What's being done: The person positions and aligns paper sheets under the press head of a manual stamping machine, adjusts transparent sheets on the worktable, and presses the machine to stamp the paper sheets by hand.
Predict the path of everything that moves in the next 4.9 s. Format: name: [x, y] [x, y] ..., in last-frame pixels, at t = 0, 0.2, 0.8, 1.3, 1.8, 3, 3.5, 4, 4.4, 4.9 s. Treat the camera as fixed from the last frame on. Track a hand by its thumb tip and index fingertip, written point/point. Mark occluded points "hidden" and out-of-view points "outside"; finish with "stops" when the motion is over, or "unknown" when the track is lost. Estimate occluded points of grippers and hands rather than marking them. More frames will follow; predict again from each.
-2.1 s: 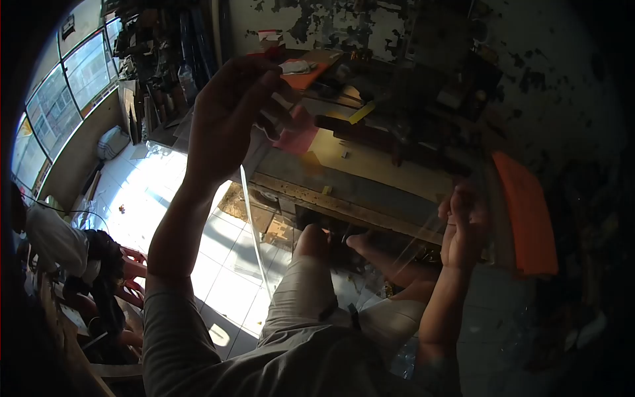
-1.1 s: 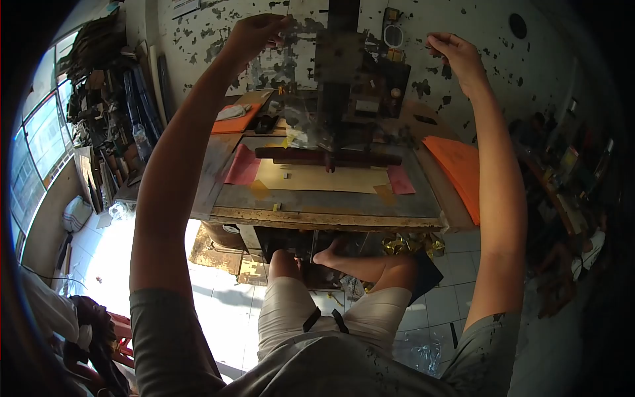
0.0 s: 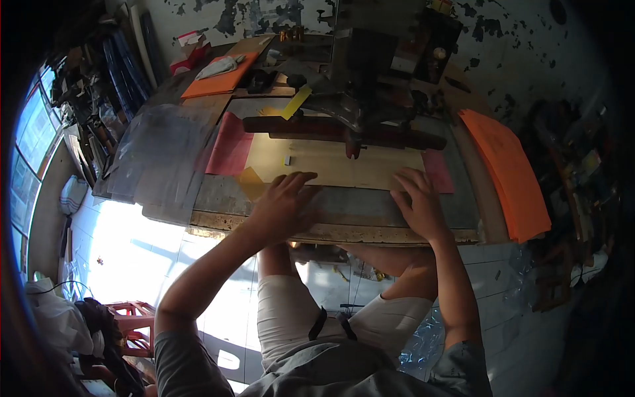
clear plastic sheet: [352, 213] [349, 215] [346, 204] [346, 201] stops
left hand: [318, 213]/[320, 187] [323, 217]/[317, 191] [310, 191]/[310, 179] [307, 188]/[308, 171] [306, 185]/[306, 174] [306, 184]/[306, 171] [281, 162]/[298, 162] [268, 259]/[251, 234] [263, 237]/[238, 224] [265, 237]/[237, 224]
right hand: [395, 194]/[397, 174] [388, 207]/[390, 183] [387, 189]/[387, 169] [391, 188]/[392, 169] [390, 188]/[393, 172] [388, 189]/[393, 171] [392, 188]/[396, 172] [414, 252]/[431, 234] [401, 245]/[431, 239] [399, 245]/[432, 240]

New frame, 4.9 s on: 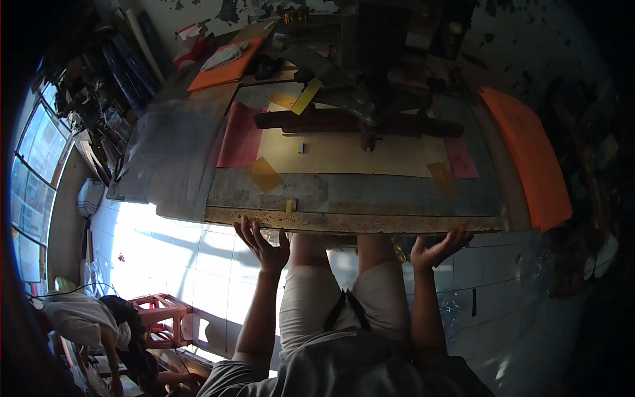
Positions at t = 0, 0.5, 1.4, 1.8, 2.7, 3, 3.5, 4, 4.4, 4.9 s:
left hand: [282, 229]/[252, 218] [283, 228]/[251, 220] [280, 233]/[254, 219] [264, 182]/[268, 177] [304, 136]/[300, 128] [304, 134]/[301, 129] [305, 134]/[302, 127] [306, 137]/[300, 128] [308, 138]/[300, 128] [330, 157]/[331, 137]
right hand: [420, 233]/[453, 229] [420, 233]/[454, 229] [451, 245]/[456, 228] [432, 173]/[439, 154] [418, 149]/[426, 130] [417, 150]/[424, 131] [417, 150]/[421, 131] [422, 148]/[423, 135] [421, 148]/[415, 139] [415, 153]/[412, 147]

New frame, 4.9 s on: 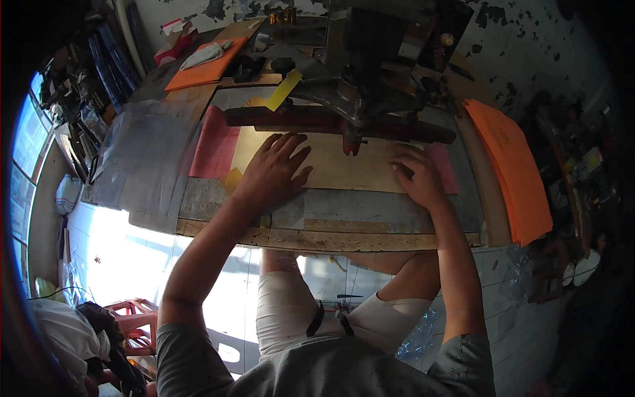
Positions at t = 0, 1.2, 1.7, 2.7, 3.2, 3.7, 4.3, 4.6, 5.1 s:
left hand: [307, 169]/[309, 148] [327, 184]/[330, 146] [342, 180]/[341, 145] [340, 182]/[343, 149] [341, 181]/[342, 152] [334, 178]/[319, 145] [322, 177]/[287, 146] [322, 169]/[287, 136] [334, 196]/[315, 163]
right hand: [397, 166]/[394, 160] [384, 175]/[380, 146] [367, 177]/[365, 142] [367, 183]/[359, 148] [365, 182]/[362, 149] [387, 166]/[390, 152] [398, 159]/[403, 152] [399, 159]/[402, 151] [383, 176]/[385, 160]

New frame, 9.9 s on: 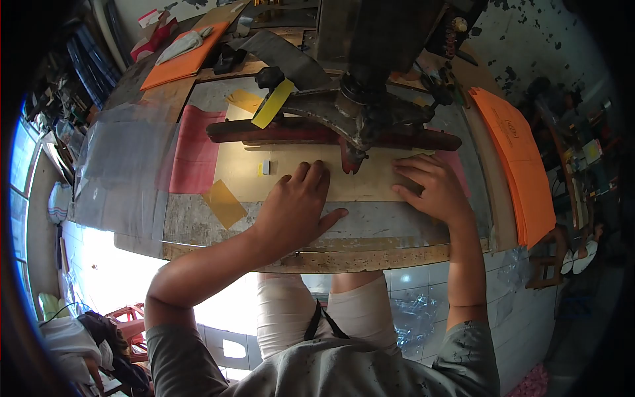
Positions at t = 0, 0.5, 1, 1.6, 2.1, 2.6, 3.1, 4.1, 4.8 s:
left hand: [340, 213]/[320, 174] [340, 213]/[319, 177] [340, 212]/[320, 176] [340, 212]/[320, 175] [339, 211]/[320, 176] [340, 213]/[319, 178] [317, 285]/[306, 251] [313, 261]/[305, 252] [313, 261]/[306, 252]
right hand: [397, 188]/[398, 170] [397, 187]/[397, 169] [397, 187]/[397, 169] [397, 187]/[398, 170] [397, 187]/[399, 169] [397, 186]/[399, 169] [408, 247]/[414, 223] [392, 270]/[410, 249] [392, 270]/[409, 250]

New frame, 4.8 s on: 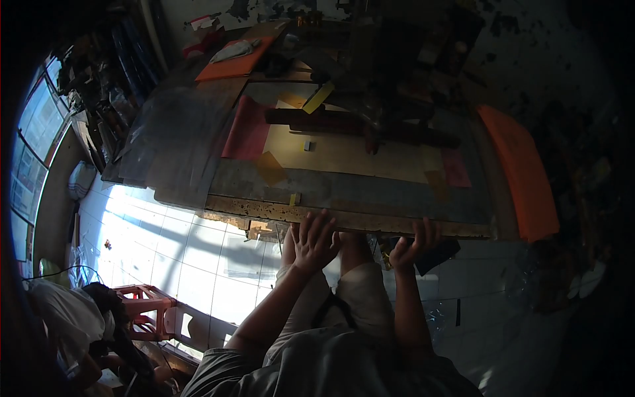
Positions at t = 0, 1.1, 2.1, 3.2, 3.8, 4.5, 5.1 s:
left hand: [334, 231]/[331, 218] [336, 232]/[332, 219] [330, 236]/[329, 221] [319, 229]/[326, 215] [329, 248]/[335, 241] [315, 200]/[312, 179] [313, 148]/[313, 152]
right hand: [402, 239]/[416, 222] [401, 239]/[416, 222] [405, 240]/[412, 225] [422, 233]/[414, 217] [430, 251]/[426, 242] [410, 187]/[411, 165] [434, 162]/[436, 150]

